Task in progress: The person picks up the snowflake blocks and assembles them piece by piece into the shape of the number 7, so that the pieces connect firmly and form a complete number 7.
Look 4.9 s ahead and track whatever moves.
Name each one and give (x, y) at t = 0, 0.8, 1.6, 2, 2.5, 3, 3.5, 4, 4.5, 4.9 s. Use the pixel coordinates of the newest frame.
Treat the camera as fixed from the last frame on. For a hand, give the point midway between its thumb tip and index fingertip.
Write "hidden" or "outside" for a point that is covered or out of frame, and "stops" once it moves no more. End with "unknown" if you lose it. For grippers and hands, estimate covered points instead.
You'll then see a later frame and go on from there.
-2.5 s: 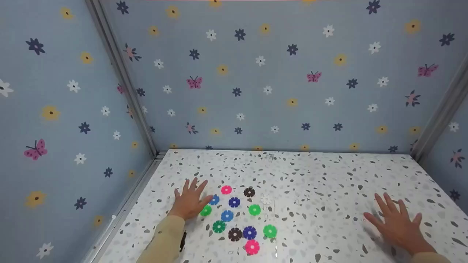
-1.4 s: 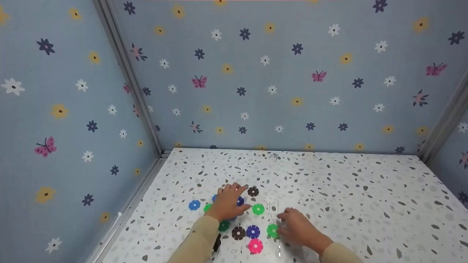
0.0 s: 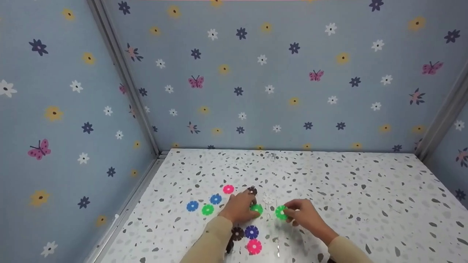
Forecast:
bright green snowflake block: (282, 213) (289, 209) (288, 210) (290, 211) (292, 210) (295, 211) stops
bright green snowflake block: (257, 210) (269, 207) (280, 209) (283, 210) stops
white snowflake block: (269, 200) (269, 200) (269, 200) (269, 200) (269, 200) (269, 200) (269, 200) (269, 200) (272, 205) (275, 208)
left hand: (253, 206) (263, 202) (273, 206) (275, 207) (278, 205) (264, 196) (264, 194) (265, 195) (266, 200) (269, 202)
right hand: (278, 206) (286, 201) (283, 203) (284, 204) (285, 202) (289, 202) stops

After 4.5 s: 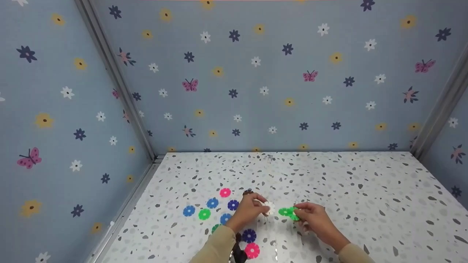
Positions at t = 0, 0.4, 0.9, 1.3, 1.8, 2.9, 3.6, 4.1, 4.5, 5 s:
dark blue snowflake block: (233, 205) (233, 205) (233, 205) (233, 205) (233, 205) hidden (234, 205) (248, 204) (256, 207) (261, 209)
left hand: (263, 203) (266, 205) (267, 207) (268, 207) (270, 207) (245, 198) (229, 202) (242, 198) (250, 202) (252, 206)

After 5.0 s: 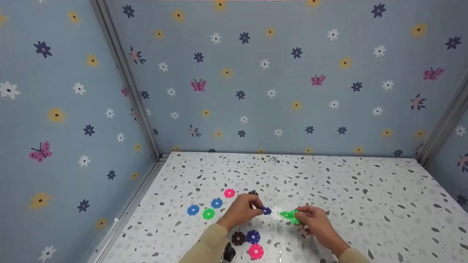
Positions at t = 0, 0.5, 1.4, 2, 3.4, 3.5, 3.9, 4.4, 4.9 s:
bright green snowflake block: (295, 217) (295, 219) (303, 220) (297, 226) (296, 220) (296, 221) stops
bright green snowflake block: (286, 214) (287, 217) (293, 218) (289, 221) (296, 209) (293, 212) (289, 215) (287, 219) (287, 221)
white snowflake block: (277, 212) (278, 215) (284, 218) (281, 217) (296, 200) (291, 204) (283, 209) (280, 214) (279, 217)
dark blue snowflake block: (266, 210) (270, 214) (275, 219) (274, 213) (295, 191) (288, 195) (277, 202) (272, 208) (270, 214)
dark blue snowflake block: (253, 237) (253, 237) (253, 237) (253, 237) (253, 237) (252, 239) (251, 241) (252, 212) (256, 210)
left hand: (258, 207) (261, 211) (267, 216) (267, 210) (249, 233) (249, 234) (248, 236) (250, 205) (252, 203)
right hand: (289, 209) (290, 211) (295, 211) (289, 219) stops

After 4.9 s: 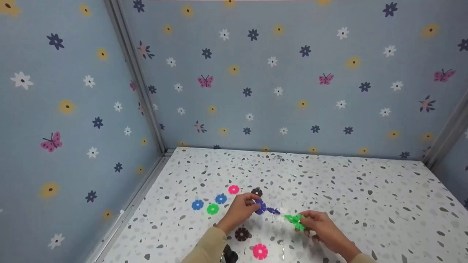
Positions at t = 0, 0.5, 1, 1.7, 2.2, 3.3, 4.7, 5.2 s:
bright green snowflake block: (300, 222) (300, 222) (299, 223) (302, 225) (295, 232) (300, 223) (297, 221) (294, 221)
bright green snowflake block: (290, 218) (290, 219) (289, 220) (292, 221) (287, 224) (299, 212) (296, 211) (292, 211)
white snowflake block: (282, 214) (282, 217) (281, 218) (285, 219) (281, 218) (298, 204) (295, 202) (291, 203)
dark blue snowflake block: (273, 211) (273, 214) (272, 217) (277, 216) (275, 212) (298, 196) (294, 194) (290, 195)
dark blue snowflake block: (260, 207) (261, 211) (262, 214) (267, 212) (266, 205) (297, 187) (293, 185) (289, 186)
pink snowflake block: (260, 251) (260, 251) (260, 251) (260, 251) (260, 251) (260, 251) (274, 222) (281, 220)
left hand: (256, 200) (258, 203) (259, 206) (265, 207) (263, 197) (248, 247) (270, 217) (273, 217)
right hand: (292, 214) (291, 214) (291, 215) (294, 218) (288, 225) (294, 218) (292, 217) (289, 215)

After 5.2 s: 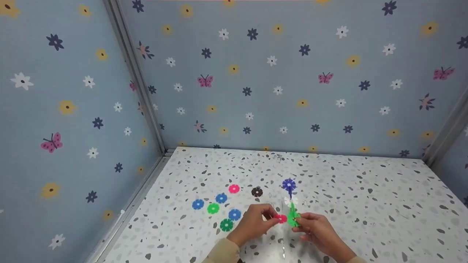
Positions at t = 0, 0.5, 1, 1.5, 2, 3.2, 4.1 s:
bright green snowflake block: (294, 220) (295, 222) (294, 220) (298, 218) (304, 214) (300, 216) (297, 217)
bright green snowflake block: (292, 210) (292, 211) (293, 209) (298, 207) (304, 204) (300, 206) (296, 207)
white snowflake block: (291, 202) (289, 203) (292, 200) (297, 199) (303, 197) (299, 198) (296, 199)
dark blue snowflake block: (290, 194) (289, 195) (292, 191) (297, 190) (303, 190) (299, 190) (296, 191)
dark blue snowflake block: (289, 185) (286, 186) (290, 182) (297, 182) (303, 181) (297, 180) (294, 181)
pink snowflake block: (282, 218) (287, 220) (286, 218) (290, 216) (295, 213) (292, 217) (289, 218)
light blue snowflake block: (235, 215) (235, 215) (235, 215) (235, 214) (234, 214) (274, 216) (278, 217)
left hand: (274, 216) (279, 219) (278, 213) (249, 206) (230, 209) (269, 209) (274, 210)
right hand: (289, 214) (291, 216) (290, 212) (294, 212) (301, 209) (297, 211) (293, 212)

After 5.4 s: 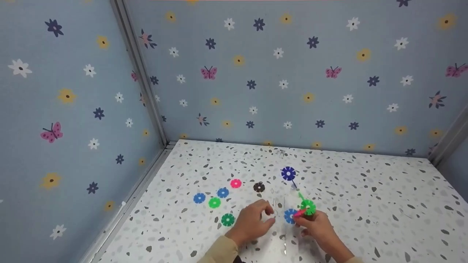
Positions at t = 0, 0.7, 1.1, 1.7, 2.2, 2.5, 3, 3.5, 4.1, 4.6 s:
bright green snowflake block: (308, 207) (310, 207) (310, 207) (309, 205) (311, 205) (310, 206) (312, 206) (313, 206) (317, 205) (320, 206)
bright green snowflake block: (302, 198) (304, 197) (304, 197) (304, 195) (307, 196) (305, 196) (307, 196) (308, 195) (312, 195) (315, 195)
white snowflake block: (298, 191) (300, 190) (300, 190) (301, 188) (304, 188) (302, 189) (303, 189) (304, 187) (308, 187) (312, 187)
dark blue snowflake block: (294, 183) (295, 182) (296, 183) (297, 180) (301, 181) (298, 182) (299, 181) (300, 180) (304, 180) (307, 181)
dark blue snowflake block: (288, 173) (290, 173) (290, 173) (292, 171) (296, 172) (293, 173) (294, 172) (295, 170) (299, 171) (302, 172)
pink snowflake block: (299, 213) (301, 213) (300, 212) (300, 210) (302, 209) (301, 210) (302, 210) (303, 211) (308, 210) (310, 210)
light blue snowflake block: (291, 216) (292, 215) (292, 214) (292, 212) (293, 211) (293, 211) (294, 212) (295, 212) (300, 212) (302, 211)
brown snowflake block: hidden (244, 230) (255, 224) (279, 217) (281, 215) (282, 216) (284, 216) (285, 216) (291, 216) (294, 215)
left hand: (268, 213) (241, 225) (253, 219) (273, 215) (274, 214) (275, 215) (276, 215) (279, 215) (240, 209) (223, 217)
right hand: (288, 213) (289, 213) (290, 211) (289, 208) (290, 207) (290, 208) (292, 209) (292, 209) (297, 209) (300, 209)

